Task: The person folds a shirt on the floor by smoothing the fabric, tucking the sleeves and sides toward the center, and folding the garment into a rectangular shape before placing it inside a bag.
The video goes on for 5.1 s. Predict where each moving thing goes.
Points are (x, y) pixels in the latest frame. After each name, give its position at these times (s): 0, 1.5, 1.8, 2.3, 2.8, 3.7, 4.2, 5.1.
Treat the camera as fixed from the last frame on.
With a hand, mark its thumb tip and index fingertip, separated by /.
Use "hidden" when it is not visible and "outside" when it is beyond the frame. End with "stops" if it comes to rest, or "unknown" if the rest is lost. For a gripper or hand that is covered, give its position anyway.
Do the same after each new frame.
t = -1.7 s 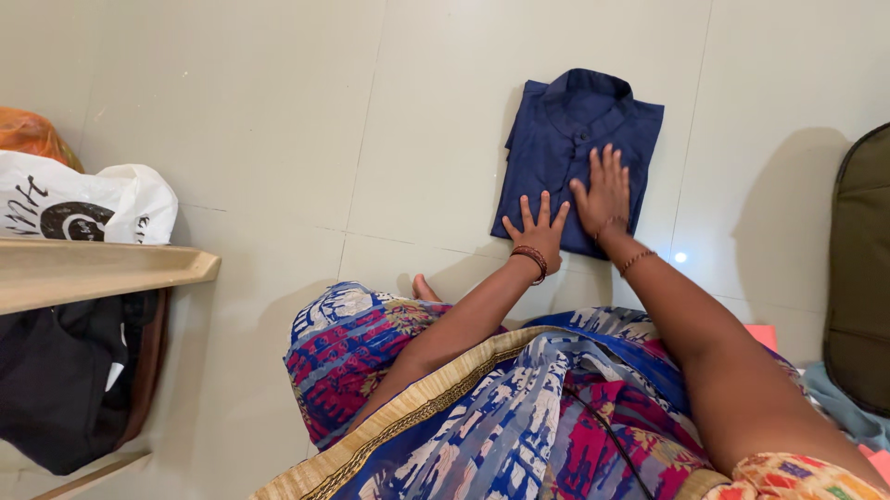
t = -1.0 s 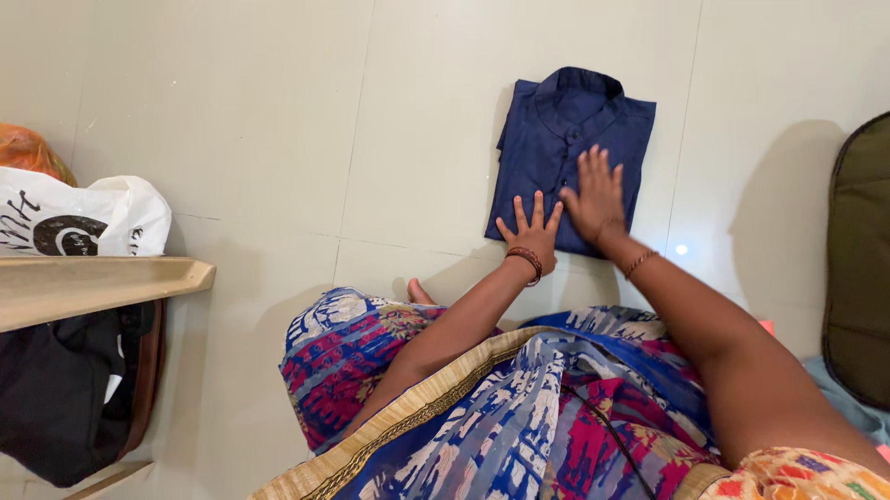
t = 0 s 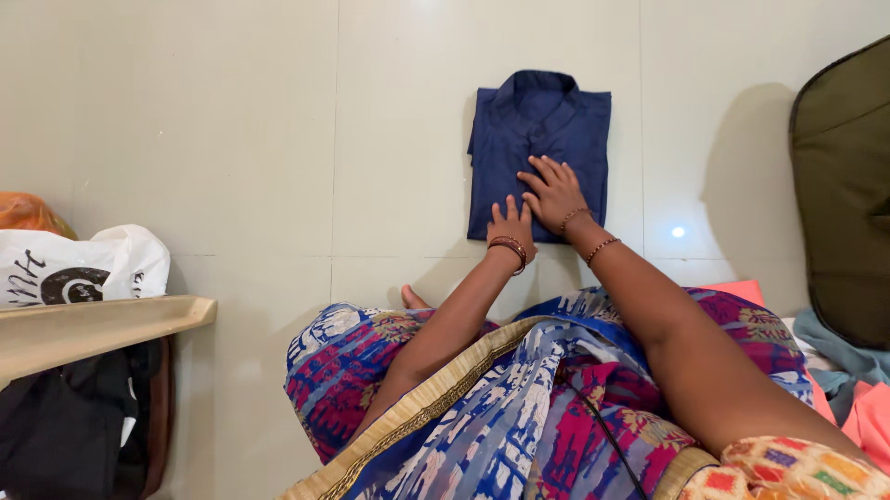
left hand: (536, 247)/(527, 195) (487, 163)/(464, 140) (524, 203)/(505, 172) (495, 202)/(482, 173) (518, 215)/(504, 187) (510, 204)/(494, 167) (520, 216)/(502, 183) (529, 258)/(510, 224)
right hand: (525, 199)/(521, 174) (519, 228)/(511, 194) (518, 219)/(513, 190) (525, 220)/(515, 192) (524, 217)/(516, 188) stops

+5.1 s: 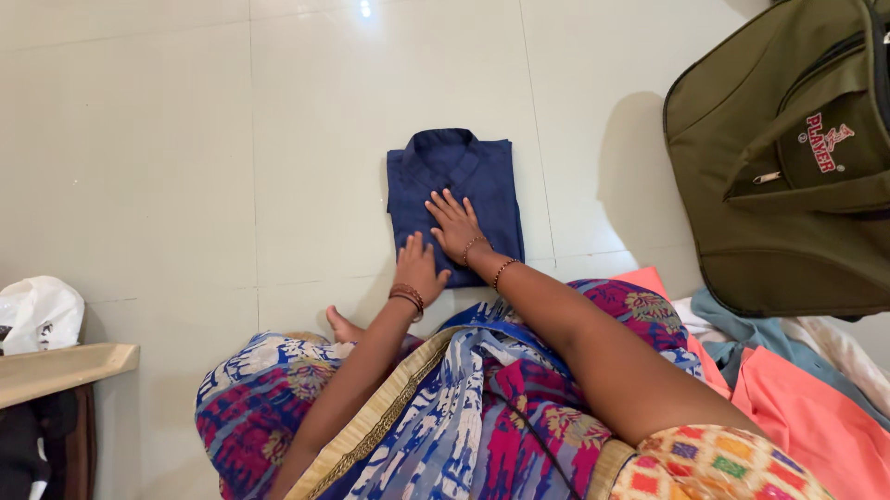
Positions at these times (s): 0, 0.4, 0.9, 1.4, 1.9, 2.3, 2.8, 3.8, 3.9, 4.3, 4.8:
left hand: (446, 272)/(425, 241) (465, 264)/(452, 224) (468, 261)/(453, 220) (469, 262)/(451, 220) (467, 258)/(452, 216) (467, 254)/(453, 214) (467, 254)/(452, 214) (456, 232)/(440, 212) (437, 220)/(419, 202) (408, 214)/(374, 197) (403, 219)/(385, 215)
right hand: (435, 230)/(428, 203) (463, 195)/(472, 168) (478, 161)/(497, 128) (458, 208)/(473, 168) (468, 183)/(484, 146) (462, 200)/(478, 162) (489, 190)/(507, 153) (504, 195)/(528, 164) (503, 198)/(525, 170) (490, 225)/(506, 193) unknown

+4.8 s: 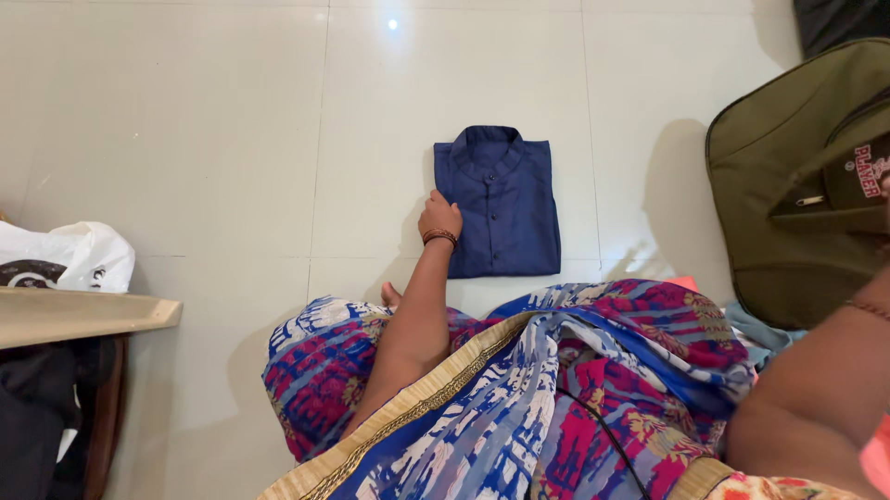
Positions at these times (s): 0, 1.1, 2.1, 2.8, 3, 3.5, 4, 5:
navy blue shirt: (496, 204) (493, 215) (499, 215) (507, 213) (495, 217) (503, 215) (531, 193) (797, 150)
olive green duffel bag: (809, 187) (741, 149) (751, 166) (751, 166) (751, 166) (751, 166) (751, 166) (770, 144)
left hand: (454, 208)/(437, 202) (441, 222)/(431, 217) (476, 216)/(457, 200) (525, 260)/(525, 240) (491, 230)/(452, 213) (495, 231)/(479, 216) (544, 269)/(547, 261) (739, 221)/(763, 211)

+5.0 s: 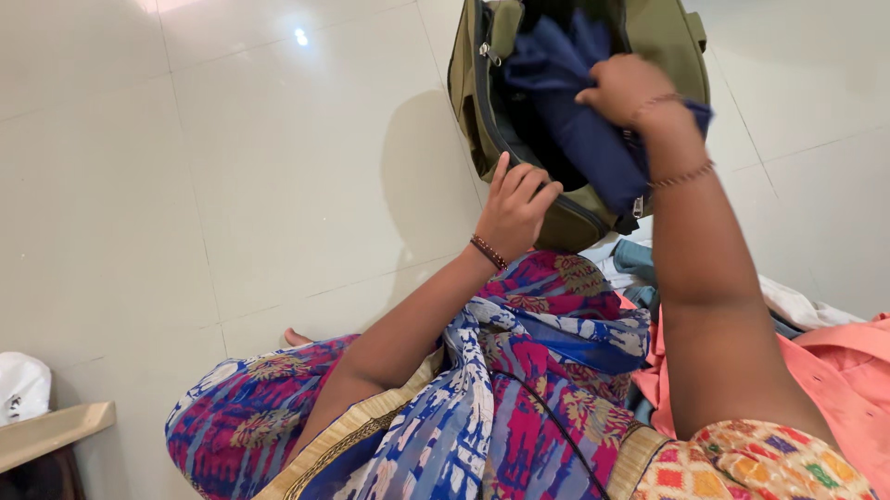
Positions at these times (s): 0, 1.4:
navy blue shirt: (587, 111) (561, 114)
right hand: (579, 97)/(600, 84) (526, 158)/(531, 151)

